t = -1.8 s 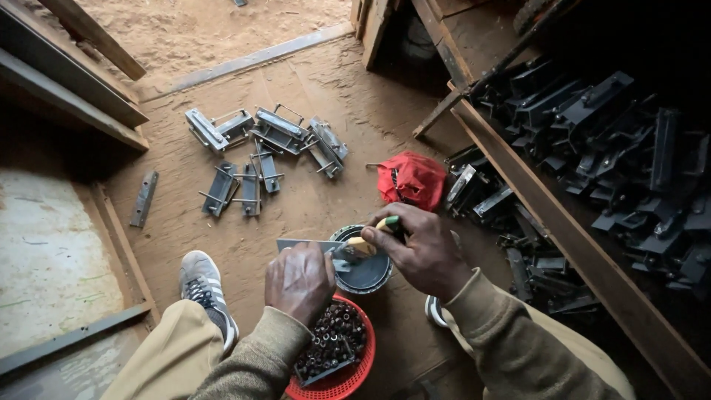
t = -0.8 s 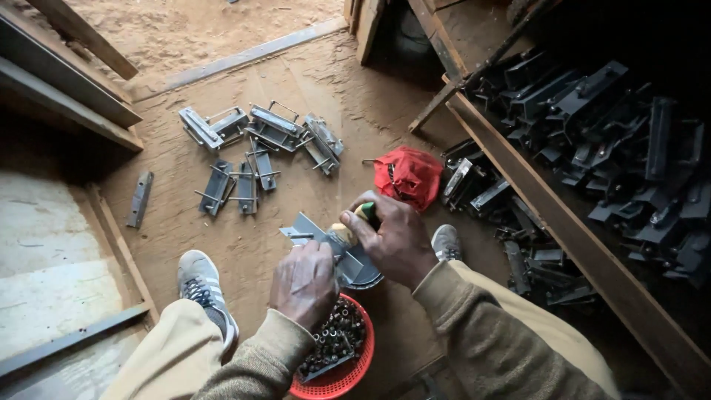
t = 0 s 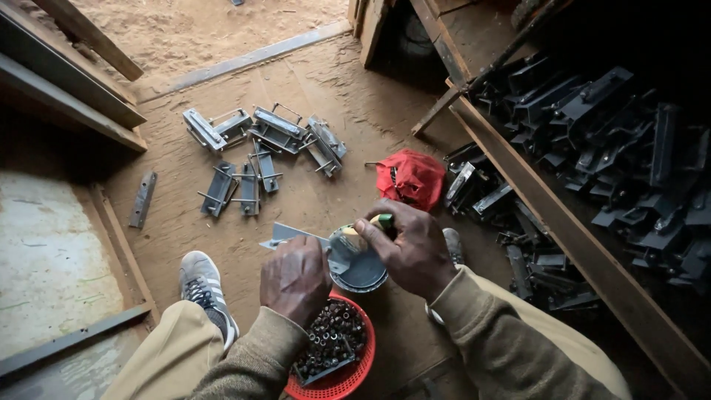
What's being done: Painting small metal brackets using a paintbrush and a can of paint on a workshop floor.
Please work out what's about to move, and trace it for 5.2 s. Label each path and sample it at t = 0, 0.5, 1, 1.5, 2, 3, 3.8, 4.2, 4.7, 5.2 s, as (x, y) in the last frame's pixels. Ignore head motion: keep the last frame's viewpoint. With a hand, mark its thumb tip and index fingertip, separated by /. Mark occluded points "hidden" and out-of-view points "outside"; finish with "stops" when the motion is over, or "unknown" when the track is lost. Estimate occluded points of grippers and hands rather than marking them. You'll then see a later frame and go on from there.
paintbrush with green-tipped wooden handle: (358, 232) (352, 237) (367, 230) (396, 206) (394, 206) (408, 196) (389, 230) (395, 239) (392, 218) (390, 224)
grey metal angle bracket: (306, 241) (303, 232) (306, 237) (319, 248) (316, 247) (321, 236) (328, 250) (325, 248) (329, 242) (326, 233)
left hand: (323, 252)/(314, 261) (324, 255)/(315, 259) (318, 249)/(307, 259) (314, 246)/(305, 258) (305, 246)/(298, 249) (321, 256)/(310, 249) (313, 277)/(304, 276) (310, 276)/(303, 276) (317, 278)/(310, 273) (314, 273)/(306, 262)
right hand: (361, 219)/(363, 224) (346, 231)/(349, 231) (373, 210)/(376, 215) (402, 191)/(401, 199) (407, 187)/(406, 196) (425, 177)/(424, 183) (416, 231)/(409, 223) (418, 246)/(413, 244) (443, 211)/(431, 211) (434, 220)/(425, 219)

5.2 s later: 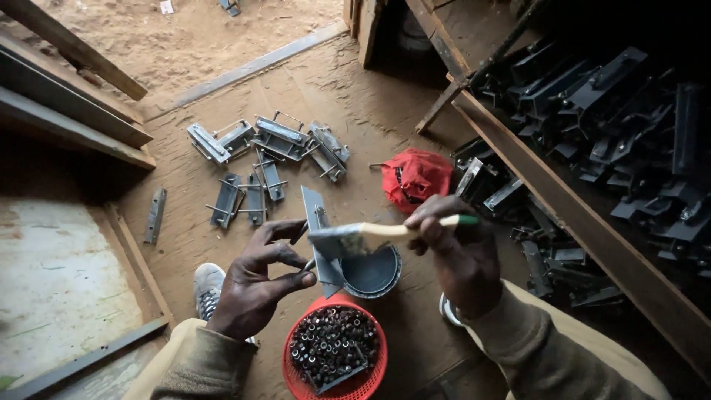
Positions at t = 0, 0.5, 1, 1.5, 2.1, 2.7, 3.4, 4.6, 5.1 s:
paintbrush with green-tipped wooden handle: (383, 231) (381, 237) (385, 246) (392, 241) (378, 322) (367, 267) (385, 235) (385, 254) (385, 257)
grey metal angle bracket: (322, 241) (319, 239) (313, 233) (308, 232) (298, 236) (301, 241) (278, 258) (331, 272) (346, 277)
left hand: (312, 283)/(303, 272) (313, 283)/(305, 274) (311, 281)/(301, 272) (307, 280)/(297, 272) (300, 280)/(290, 272) (309, 280)/(303, 271) (286, 280)/(284, 286) (321, 270)/(318, 272) (332, 273)/(334, 271)
right hand: (427, 225)/(419, 223) (424, 218)/(415, 222) (413, 210)/(405, 220) (420, 208)/(411, 217) (385, 354)/(392, 336) (380, 298)/(379, 285) (411, 220)/(401, 229) (366, 259)/(382, 258) (361, 260)/(384, 261)

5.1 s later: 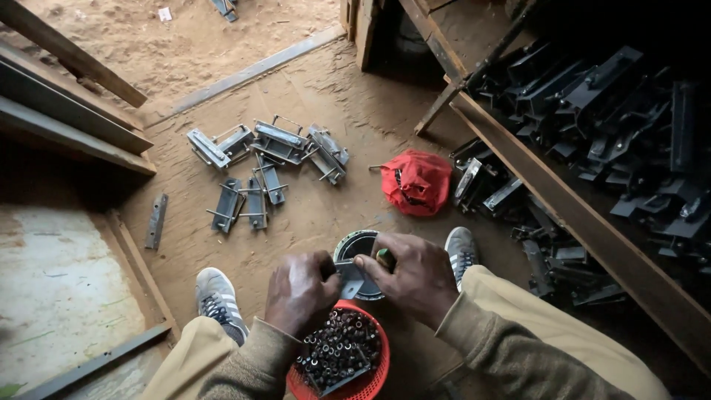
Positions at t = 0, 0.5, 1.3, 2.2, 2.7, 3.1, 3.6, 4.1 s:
paintbrush with green-tipped wooden handle: (382, 258) (396, 243) (381, 227) (383, 248) (385, 258) stops
grey metal angle bracket: (345, 279) (331, 275) (320, 240) (306, 233) (290, 244) (269, 251) (269, 274) (273, 275)
metal clamp plate with two bolts: (345, 380) (345, 380) (345, 380) (345, 380) (345, 380) (341, 349) (332, 298) (322, 304)
left hand: (332, 276)/(334, 273) (324, 273)/(322, 274) (310, 242)/(303, 254) (295, 239)/(289, 250) (279, 246)/(274, 254) (252, 256)/(253, 263) (259, 261)/(262, 273) (265, 265)/(266, 277)
right hand: (360, 261)/(382, 262) (378, 251)/(396, 250) (396, 246)/(396, 232) (400, 277)/(410, 278) (361, 373)/(356, 365) (359, 342)/(356, 331) (338, 303)/(334, 295) (328, 308)/(325, 298)

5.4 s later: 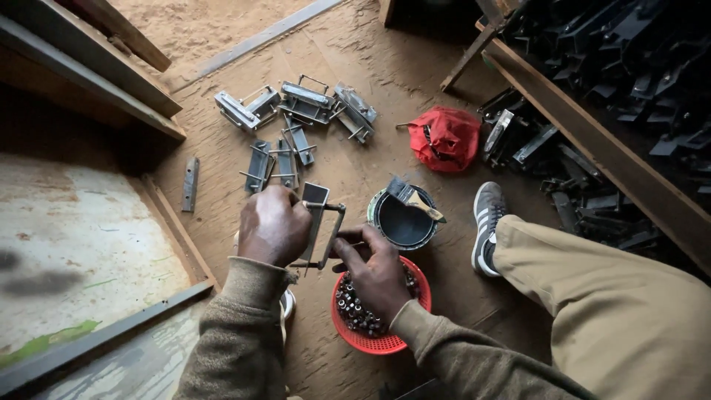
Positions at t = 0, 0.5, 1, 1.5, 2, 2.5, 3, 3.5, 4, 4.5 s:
grey metal angle bracket: (312, 217) (318, 216) (317, 216) (320, 217) (322, 213) (335, 217) (364, 211) (417, 184) (423, 188) (440, 203)
left hand: (300, 209)/(303, 221) (307, 212)/(313, 222) (307, 211)/(310, 224) (307, 212)/(309, 224) (309, 213)/(309, 225) (318, 221)/(320, 229) (362, 213)/(356, 214) (409, 198)/(418, 190) (409, 191)/(422, 182) (419, 200)/(430, 204)
right hand: (335, 244)/(335, 239) (339, 231)/(339, 226) (350, 220)/(340, 212) (362, 224)/(360, 212) (340, 222)/(348, 202) (336, 226)/(342, 215) (374, 221)/(380, 215) (421, 199)/(429, 190) (442, 221)/(453, 187) (438, 241)/(433, 168)

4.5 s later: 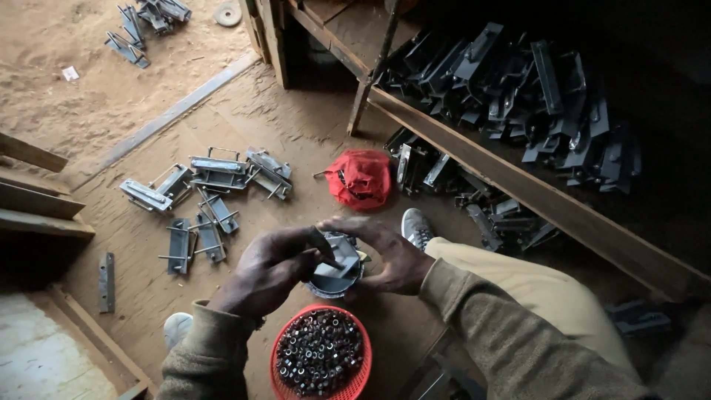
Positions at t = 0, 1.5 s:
grey metal angle bracket: (338, 256) (422, 121)
left hand: (318, 257)/(330, 259) (276, 216)/(281, 221)
right hand: (343, 292)/(325, 225) (427, 131)/(438, 154)

